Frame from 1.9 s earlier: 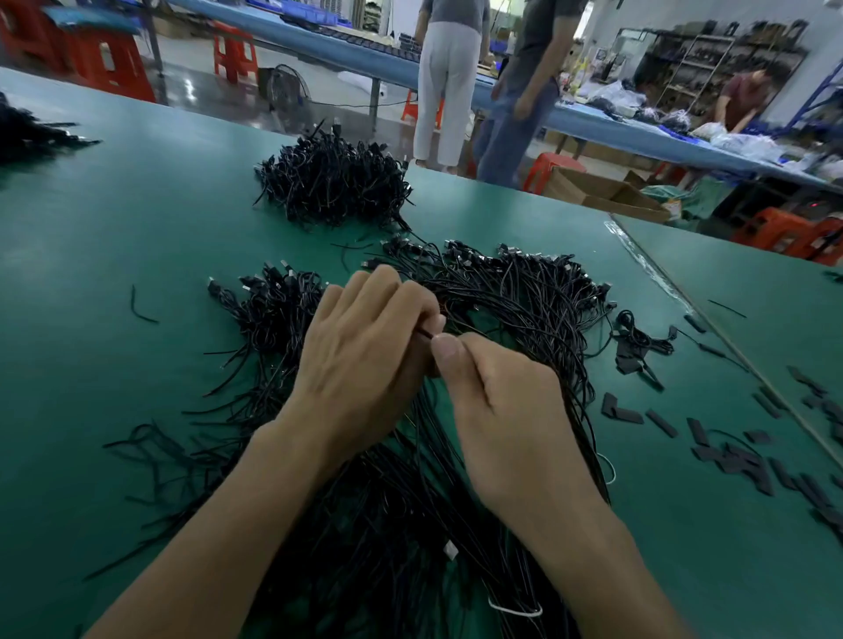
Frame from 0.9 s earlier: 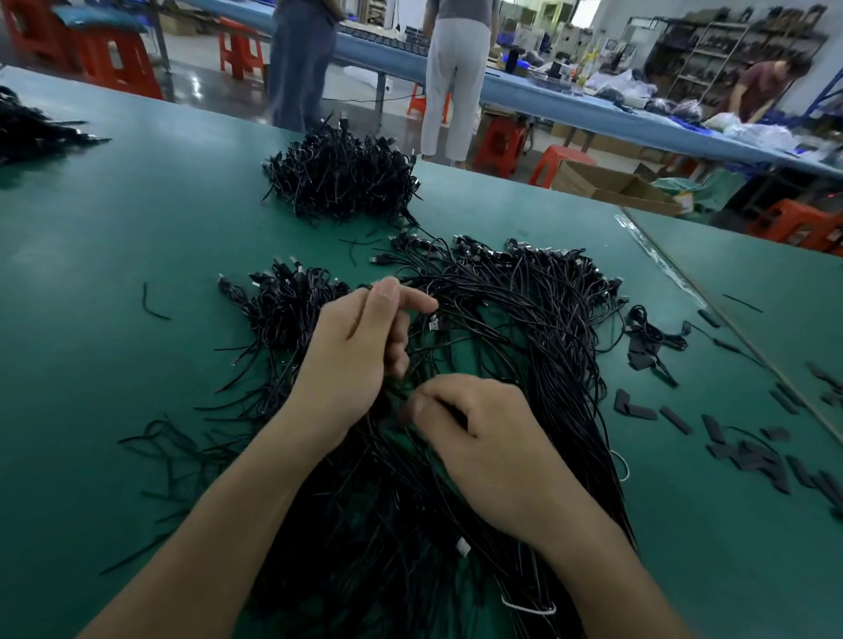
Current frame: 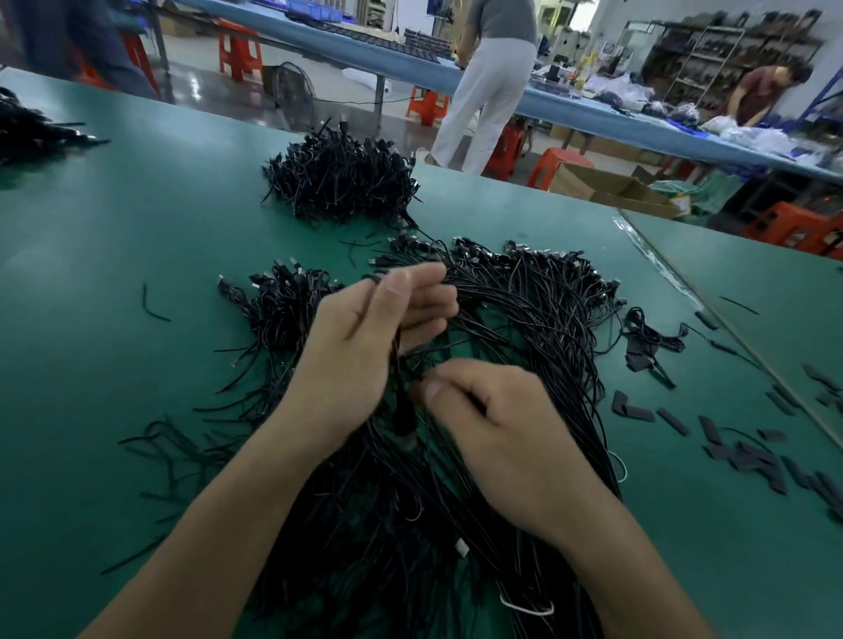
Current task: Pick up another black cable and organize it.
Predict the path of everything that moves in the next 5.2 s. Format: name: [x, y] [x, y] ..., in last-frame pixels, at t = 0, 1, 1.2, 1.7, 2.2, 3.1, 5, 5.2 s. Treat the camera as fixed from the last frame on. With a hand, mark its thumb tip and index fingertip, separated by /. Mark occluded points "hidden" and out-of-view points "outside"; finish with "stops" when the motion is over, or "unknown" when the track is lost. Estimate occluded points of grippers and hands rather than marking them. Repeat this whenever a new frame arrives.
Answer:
black USB cable: [399, 369] [415, 366] [427, 391] [418, 396] [421, 403] [394, 327] [385, 404] [394, 389]
left hand: [402, 279]/[448, 278] [428, 305]/[456, 322] [457, 327]/[473, 411] [460, 338]/[413, 415] [451, 313]/[495, 392] [392, 260]/[356, 346] [403, 375]/[404, 390] [425, 365]/[415, 388]
right hand: [420, 379]/[430, 430] [420, 376]/[429, 412] [436, 370]/[450, 376] [447, 364]/[453, 366] [414, 353]/[430, 359] [348, 470]/[335, 460] [397, 363]/[381, 371] [412, 366]/[414, 372]

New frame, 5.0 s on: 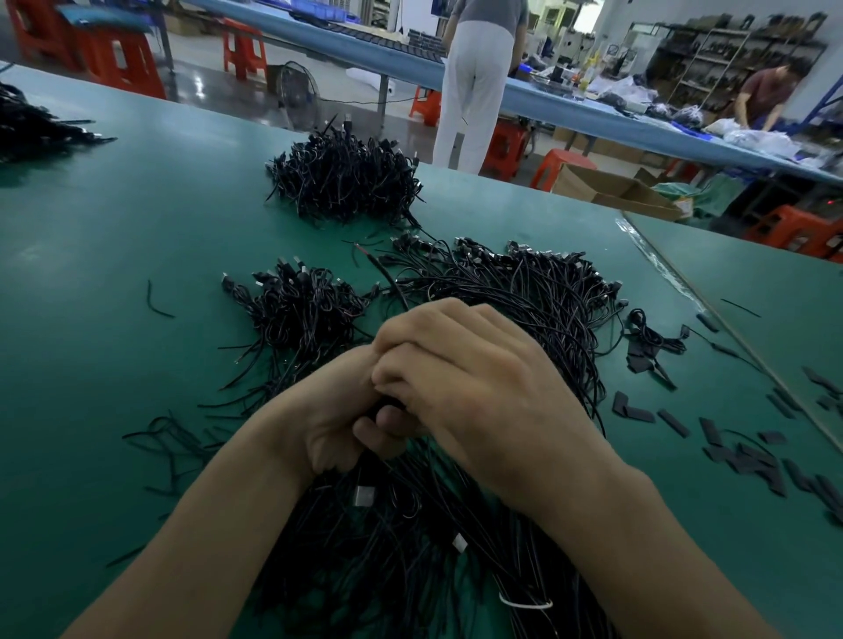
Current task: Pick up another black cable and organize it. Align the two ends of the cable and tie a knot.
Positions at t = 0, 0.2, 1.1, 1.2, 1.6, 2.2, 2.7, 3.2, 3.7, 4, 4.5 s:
black USB cable: [387, 402] [396, 387] [413, 377] [418, 380] [426, 398] [430, 403] [429, 392] [441, 335] [420, 359] [427, 350] [441, 372]
left hand: [406, 374]/[407, 389] [428, 364]/[418, 386] [439, 341]/[435, 385] [439, 343]/[443, 386] [461, 419]/[457, 420] [446, 430]/[446, 434] [454, 376]/[484, 368] [436, 343]/[456, 323] [447, 341]/[424, 298] [415, 342]/[439, 270] [421, 329]/[454, 359]
right hand: [401, 361]/[385, 369] [415, 365]/[417, 371] [433, 365]/[434, 369] [441, 364]/[437, 365] [438, 386]/[429, 386] [442, 399]/[426, 399] [460, 363]/[450, 350] [454, 346]/[474, 337] [427, 364]/[450, 338] [425, 372]/[449, 342] [462, 369]/[490, 350]

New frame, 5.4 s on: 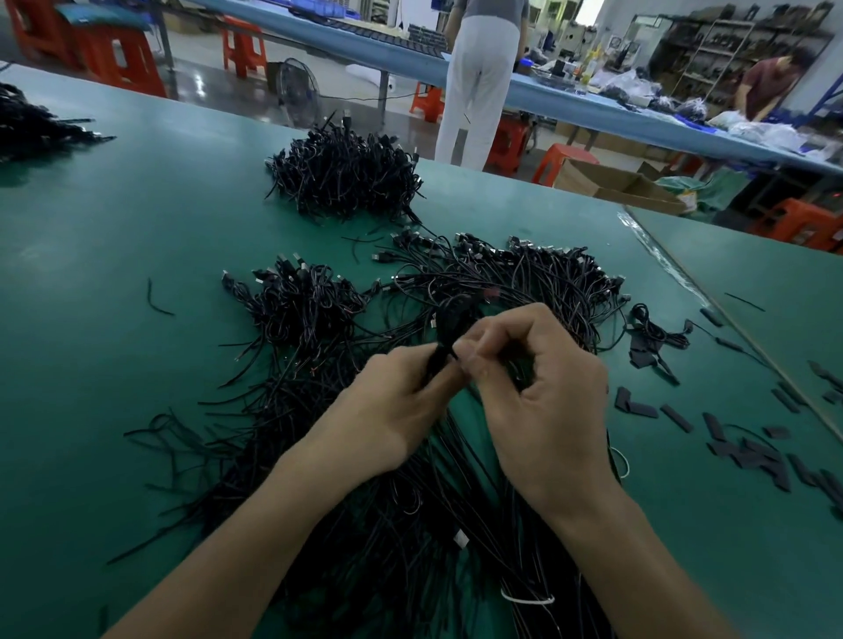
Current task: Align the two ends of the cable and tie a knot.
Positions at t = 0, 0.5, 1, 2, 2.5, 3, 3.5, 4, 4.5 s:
black USB cable: [450, 336] [423, 359] [452, 352] [451, 324] [439, 342] [438, 343] [323, 276] [319, 281] hidden
left hand: [481, 357]/[444, 405] [431, 352]/[429, 306] [418, 353]/[442, 248] [475, 349]/[464, 368] [405, 323]/[443, 287] [458, 353]/[443, 287] [350, 285]/[322, 261] [336, 285]/[320, 241] [363, 304]/[375, 293]
right hand: [458, 340]/[476, 346] [427, 377]/[453, 366] [457, 356]/[488, 355] [466, 331]/[493, 359] [446, 365]/[469, 371] [451, 362]/[468, 376] [474, 431]/[487, 408] [465, 409]/[472, 403] [463, 404]/[476, 407]

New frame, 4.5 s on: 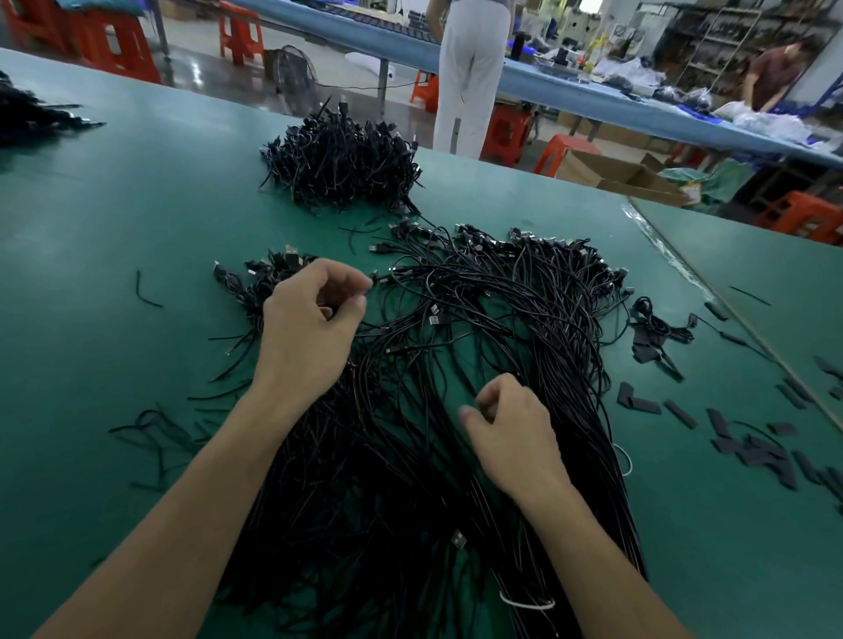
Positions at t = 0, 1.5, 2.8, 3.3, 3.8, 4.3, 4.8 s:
black USB cable: [482, 406] [369, 325] [410, 284] [412, 355] [426, 355] [409, 362] [384, 323]
left hand: [359, 296]/[371, 285] [381, 299]/[405, 309] [358, 248]/[342, 287] [435, 351]/[388, 372] [446, 286]/[482, 375] [425, 295]/[454, 347] [403, 263]/[396, 334]
right hand: [462, 400]/[475, 403] [352, 331]/[407, 388] [534, 331]/[511, 352] [435, 338]/[435, 383] [420, 347]/[433, 400] [415, 353]/[415, 398] [460, 336]/[444, 364]

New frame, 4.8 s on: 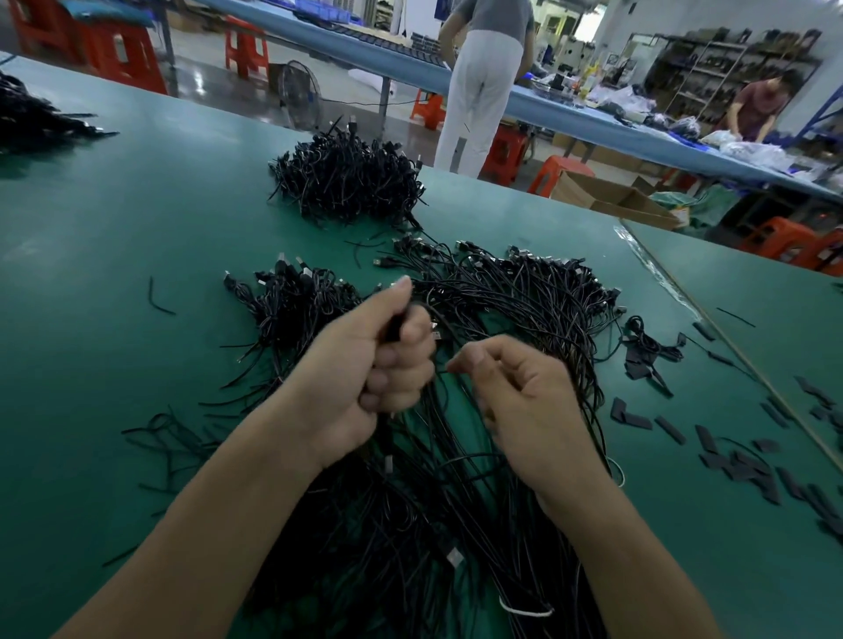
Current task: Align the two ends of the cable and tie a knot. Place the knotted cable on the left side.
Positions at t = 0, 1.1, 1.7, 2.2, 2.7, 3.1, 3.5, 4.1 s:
black USB cable: [399, 336] [399, 351] [425, 385] [436, 406] [431, 406] [426, 327] [369, 292] [373, 297]
left hand: [418, 281]/[412, 346] [392, 260]/[462, 274] [458, 323]/[421, 407] [467, 337]/[419, 407] [468, 316]/[498, 381] [407, 281]/[392, 374] [352, 247]/[329, 330] [351, 248]/[336, 324]
right hand: [469, 349]/[452, 376] [416, 376]/[410, 428] [442, 362]/[461, 364] [445, 372]/[460, 370] [430, 347]/[451, 356] [497, 301]/[450, 337] [309, 468]/[316, 438] [338, 478]/[306, 458]

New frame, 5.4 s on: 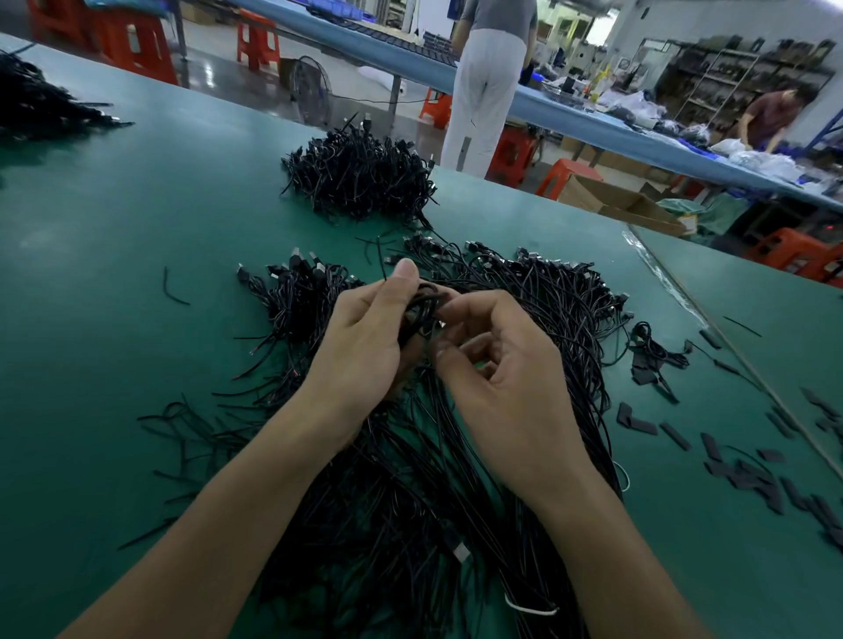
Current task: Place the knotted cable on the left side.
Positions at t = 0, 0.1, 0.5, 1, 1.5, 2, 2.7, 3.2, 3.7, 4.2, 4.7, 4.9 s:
black USB cable: [421, 314] [416, 310] [429, 320] [422, 321] [418, 382] [417, 392] [439, 391] [432, 396] [448, 373] [462, 341] [478, 325] [476, 326]
left hand: [402, 263]/[456, 304] [395, 257]/[456, 286] [409, 271]/[462, 294] [419, 278]/[409, 353] [444, 322]/[429, 377] [442, 370]/[429, 393] [474, 426]/[473, 416] [458, 413]/[455, 422] [467, 356]/[494, 350] [461, 352]/[473, 329] [479, 340]/[486, 318] [459, 332]/[487, 325]
right hand: [434, 342]/[434, 324] [427, 337]/[432, 343] [435, 335]/[425, 347] [423, 359]/[429, 360] [439, 374]/[429, 367] [444, 384]/[434, 376] [452, 367]/[447, 376] [439, 381]/[439, 384] [478, 340]/[473, 348] [477, 338]/[468, 348] [496, 330]/[484, 340] [494, 327]/[481, 341]

